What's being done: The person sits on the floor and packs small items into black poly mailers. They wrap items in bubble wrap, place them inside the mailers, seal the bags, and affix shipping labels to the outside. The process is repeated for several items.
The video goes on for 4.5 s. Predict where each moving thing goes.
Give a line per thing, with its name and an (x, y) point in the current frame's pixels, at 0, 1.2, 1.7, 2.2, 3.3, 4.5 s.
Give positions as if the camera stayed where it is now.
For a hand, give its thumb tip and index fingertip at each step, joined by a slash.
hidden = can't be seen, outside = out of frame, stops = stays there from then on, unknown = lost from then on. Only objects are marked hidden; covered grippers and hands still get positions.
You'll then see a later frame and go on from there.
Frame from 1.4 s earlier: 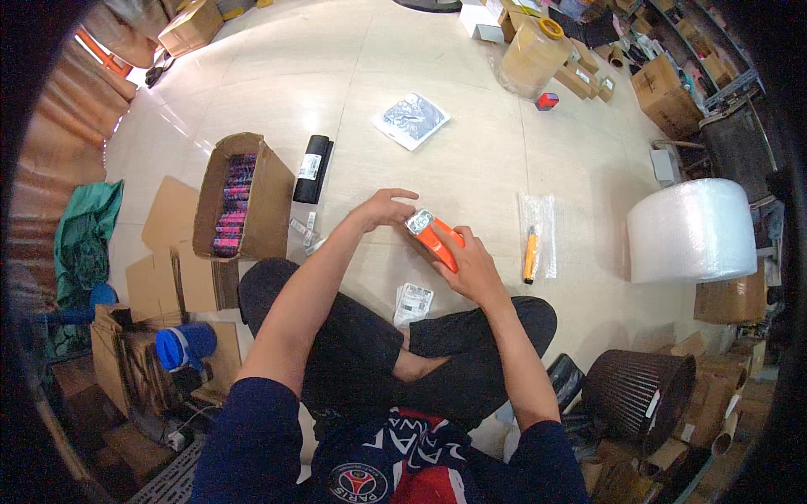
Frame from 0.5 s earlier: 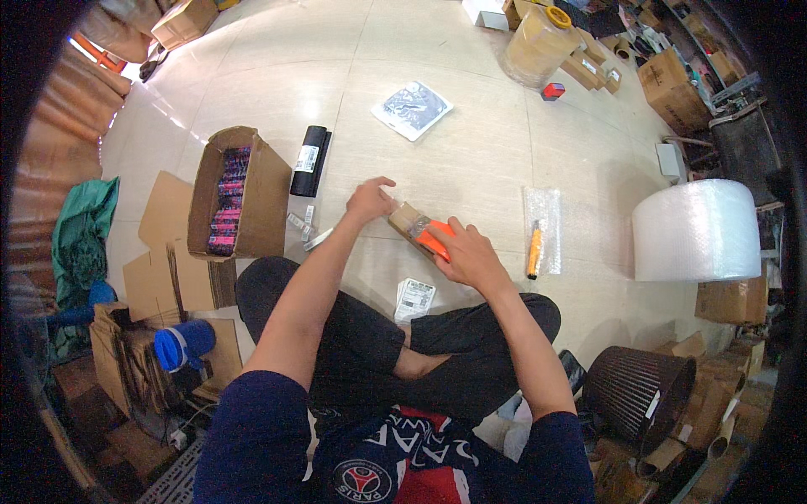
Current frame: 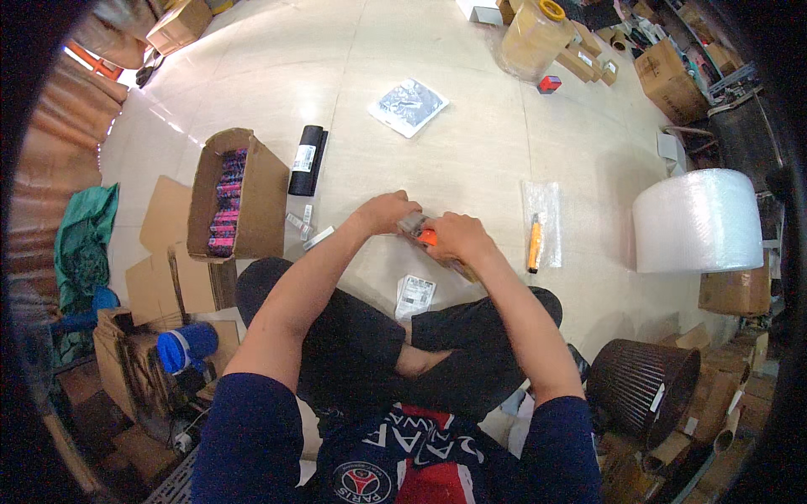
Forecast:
orange tape dispenser: (429, 236) (446, 255) (424, 247) (444, 258) (580, 319) (580, 319)
small long cardboard box: (411, 227) (421, 213) (396, 197) (393, 187) (427, 226) (432, 232)
left hand: (401, 233)/(419, 211) (407, 228)/(433, 201) (383, 171)/(389, 151) (400, 205)/(413, 187) (397, 237)/(419, 199) (426, 259)/(429, 263)
right hand: (435, 249)/(434, 232) (448, 275)/(448, 239) (427, 262)/(430, 239) (421, 247)/(424, 239) (465, 278)/(463, 262) (437, 272)/(439, 263)

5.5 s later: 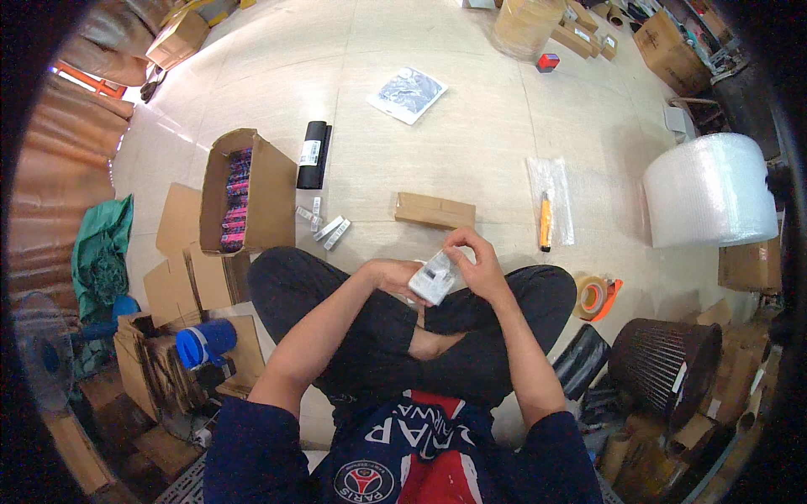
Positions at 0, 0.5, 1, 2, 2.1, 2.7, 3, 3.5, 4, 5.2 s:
small long cardboard box: (435, 212) (435, 212) (434, 206) (433, 209) (435, 211) (557, 183) (625, 7) (625, 7) hidden hidden
white shipping label: (435, 277) (437, 224) (428, 220) (428, 212) (430, 213) (540, 176) hidden hidden hidden hidden
label backing paper: hidden (428, 273) (429, 260) hidden hidden (418, 224) (420, 232) (567, 262) hidden hidden
bubble wrap sheet: (551, 200) (551, 200) (551, 200) (551, 200) (551, 200) (551, 200) (551, 200) (551, 200) (551, 200) (506, 200)
left hand: (438, 286)/(444, 288) (435, 237)/(436, 241) (421, 252)/(416, 255) (399, 248)/(401, 246) (398, 249)/(400, 247) (410, 228)/(410, 220) (410, 235)/(413, 225) (495, 278)/(504, 270) (458, 352)/(464, 344) (429, 336)/(438, 327)
right hand: (447, 253)/(446, 242) (455, 205)/(447, 184) (432, 230)/(428, 201) (428, 229)/(431, 194) (432, 231)/(437, 197) (530, 186)/(521, 190) (589, 87)/(602, 85) (584, 267)/(583, 259) (710, 368)/(716, 361) (463, 209)/(472, 199)

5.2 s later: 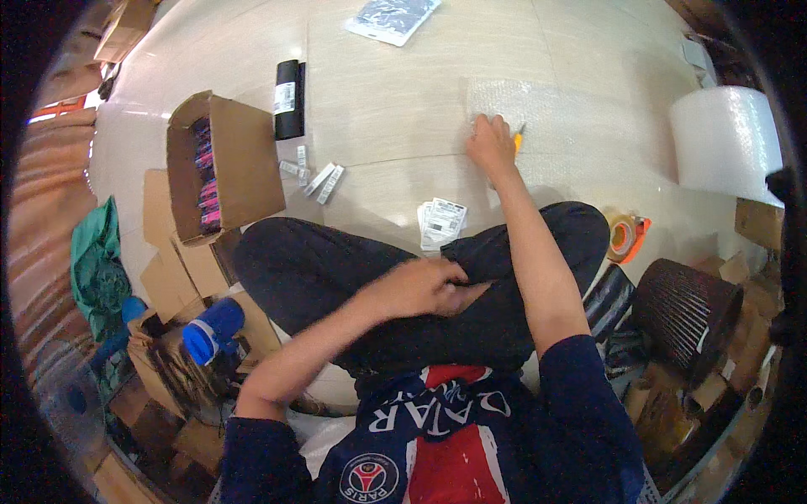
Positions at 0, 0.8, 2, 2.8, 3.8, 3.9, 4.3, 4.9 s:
yellow utility knife: (518, 140) (518, 140) (518, 140) (524, 153) (493, 136) (480, 115) (480, 149) (518, 152)
pair of small white boxes: (324, 181) (328, 182) (453, 184) (439, 152) (448, 163) (451, 162) (442, 165) (448, 163)
left hand: (450, 291)/(459, 279) (323, 172)/(313, 156) (454, 186)/(456, 156) (434, 162)/(428, 143) (441, 169)/(440, 147) (443, 156)/(441, 130) (440, 137)/(450, 91) (442, 177)/(449, 149)
right hand: (473, 137)/(482, 125) (477, 141)/(484, 135) (462, 191)/(463, 168) (490, 157)/(498, 126) (491, 144)/(498, 122) (481, 129)/(488, 103) (472, 169)/(475, 143) (463, 176)/(460, 148)

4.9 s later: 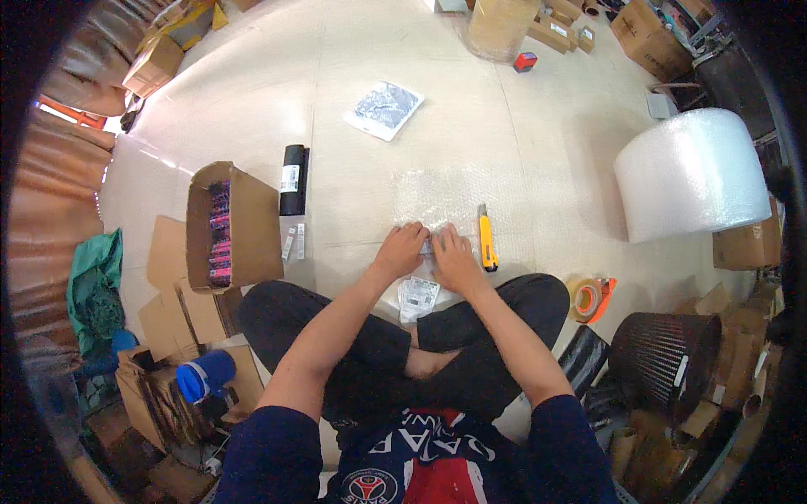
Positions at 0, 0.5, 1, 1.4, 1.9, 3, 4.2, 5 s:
orange tape dispenser: (590, 299) (590, 299) (590, 299) (590, 299) (590, 299) (589, 298) (461, 321) (591, 287)
pair of small white boxes: (426, 246) (426, 239) (422, 222) (423, 211) (427, 191) (410, 259) (391, 286) (417, 295)
small bubble wrap piece: (422, 212) (423, 211) (423, 203) (422, 196) (430, 188) (410, 259) (391, 286) (417, 295)
left hand: (421, 258)/(427, 233) (426, 250)/(424, 241) (419, 217)/(416, 212) (412, 220)/(414, 204) (421, 200)/(422, 188) (415, 257)/(417, 238) (402, 279)/(413, 252) (427, 287)/(429, 281)
right hand: (439, 257)/(436, 233) (463, 238)/(465, 227) (431, 235)/(426, 222) (433, 218)/(429, 205) (451, 200)/(452, 192) (594, 282)/(606, 278) (479, 341)/(458, 298) (602, 286)/(604, 284)

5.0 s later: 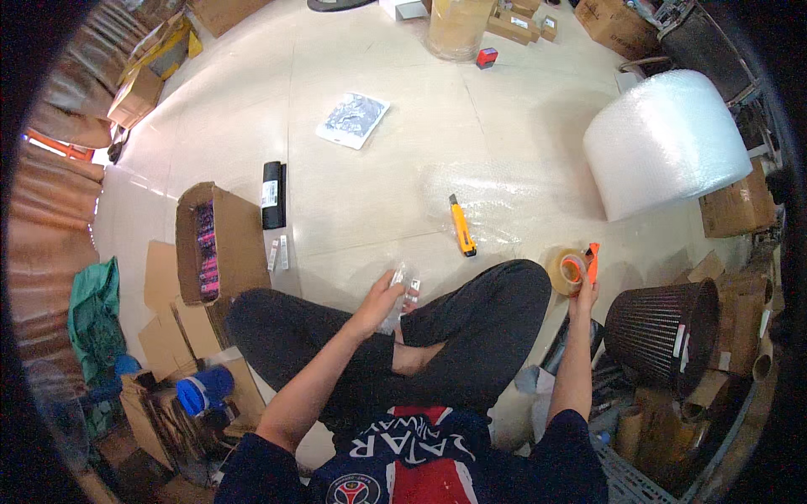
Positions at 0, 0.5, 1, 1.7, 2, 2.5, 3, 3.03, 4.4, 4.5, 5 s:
pair of small white boxes: (397, 292) (405, 292) (406, 288) (359, 255) (419, 220) (449, 191) hidden hidden hidden hidden hidden
small bubble wrap piece: (397, 292) (405, 292) (406, 288) (359, 255) (419, 220) (449, 191) hidden hidden hidden hidden hidden
black poly mailer: hidden (572, 343) (578, 343) (372, 244) (380, 249) (382, 247) (399, 211) (394, 218) (402, 226) (401, 226) (403, 236)
left hand: (405, 283)/(409, 278) (419, 297)/(414, 289) (417, 293)/(408, 284) (359, 245)/(360, 247) (358, 236)/(348, 227) (361, 247)/(351, 240) (403, 238)/(408, 227) (413, 243)/(418, 231) (382, 227)/(367, 204) (371, 205)/(358, 190) (374, 209)/(373, 197)
right hand: (588, 268)/(590, 266) (589, 353)/(600, 343) (603, 339)/(607, 340) (390, 272)/(394, 256) (412, 225)/(423, 213) (449, 197)/(454, 184) (409, 223)/(399, 205) (414, 229)/(400, 209) (409, 247)/(407, 221) (407, 244)/(405, 219) (443, 176)/(440, 175)

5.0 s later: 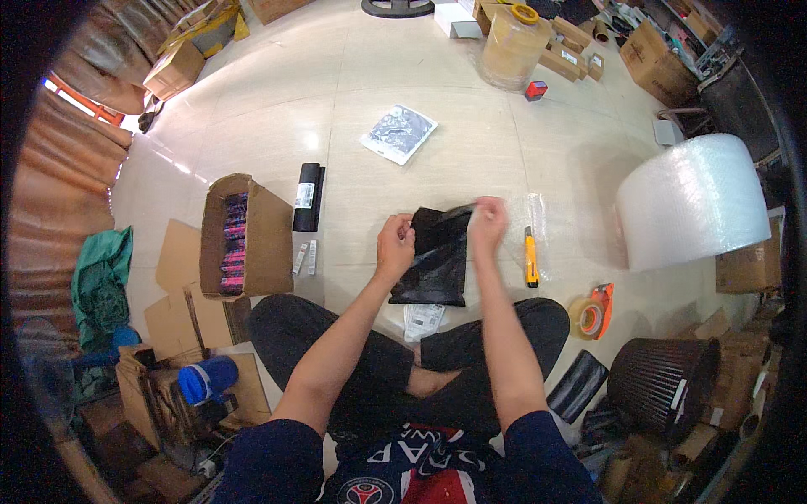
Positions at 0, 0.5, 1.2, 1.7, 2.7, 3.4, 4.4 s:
black poly mailer: (432, 258) (429, 248) (428, 245) (427, 240) (427, 238) (429, 223) (434, 196)
left hand: (410, 228)/(411, 216) (393, 222)/(385, 211) (413, 303)/(421, 280) (398, 293)/(402, 274) (401, 283)/(406, 262) (404, 252)/(402, 230) (414, 203)/(419, 180)
right hand: (482, 206)/(480, 205) (714, 378)/(712, 382) (454, 301)/(444, 276) (456, 291)/(455, 275) (456, 277)/(452, 265) (455, 246)/(457, 236) (459, 212)/(456, 189)

